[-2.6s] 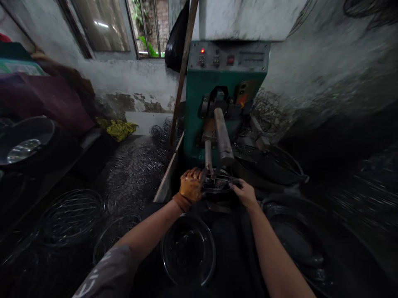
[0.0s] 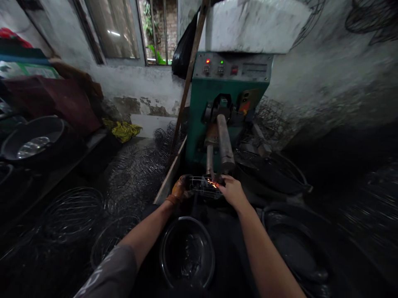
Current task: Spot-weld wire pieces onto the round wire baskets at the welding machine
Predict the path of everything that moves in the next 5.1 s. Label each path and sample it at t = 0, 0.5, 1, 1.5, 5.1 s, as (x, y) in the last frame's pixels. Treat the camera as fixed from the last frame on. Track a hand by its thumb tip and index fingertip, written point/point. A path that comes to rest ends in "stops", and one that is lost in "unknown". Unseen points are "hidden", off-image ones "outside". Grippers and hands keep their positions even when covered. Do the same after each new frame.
round wire basket: (203, 185) (217, 189) (202, 187) stops
right hand: (220, 185)/(218, 184) (231, 191)/(231, 187) (218, 185)/(215, 182) stops

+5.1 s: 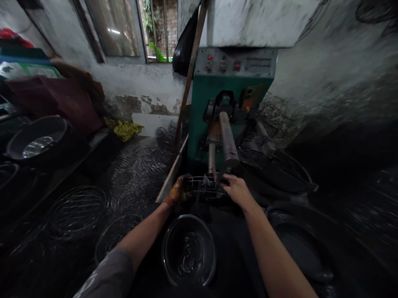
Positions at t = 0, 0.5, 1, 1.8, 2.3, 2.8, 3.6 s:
round wire basket: (205, 186) (205, 187) (217, 186) (210, 189) (208, 193) (206, 199) (206, 204)
left hand: (194, 192)/(190, 176) (196, 192)/(191, 177) (203, 196)/(202, 174) (197, 193)/(194, 176) (191, 197)/(188, 182) (192, 202)/(192, 189) (185, 202)/(188, 191)
right hand: (221, 184)/(217, 179) (221, 183)/(216, 179) (237, 190)/(235, 182) (227, 187)/(223, 181) (232, 198)/(229, 195) (227, 206)/(228, 211) (229, 223)/(230, 229)

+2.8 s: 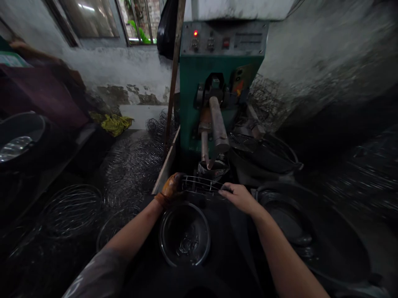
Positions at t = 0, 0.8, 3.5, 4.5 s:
round wire basket: (200, 186) (200, 191) (205, 183) (210, 185)
right hand: (220, 191)/(220, 195) (221, 206)/(223, 211) (227, 178)/(226, 182) (229, 180)/(225, 179)

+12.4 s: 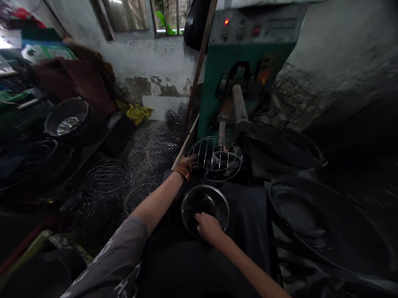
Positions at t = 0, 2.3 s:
right hand: (201, 225)/(195, 220) (223, 158)/(225, 161)

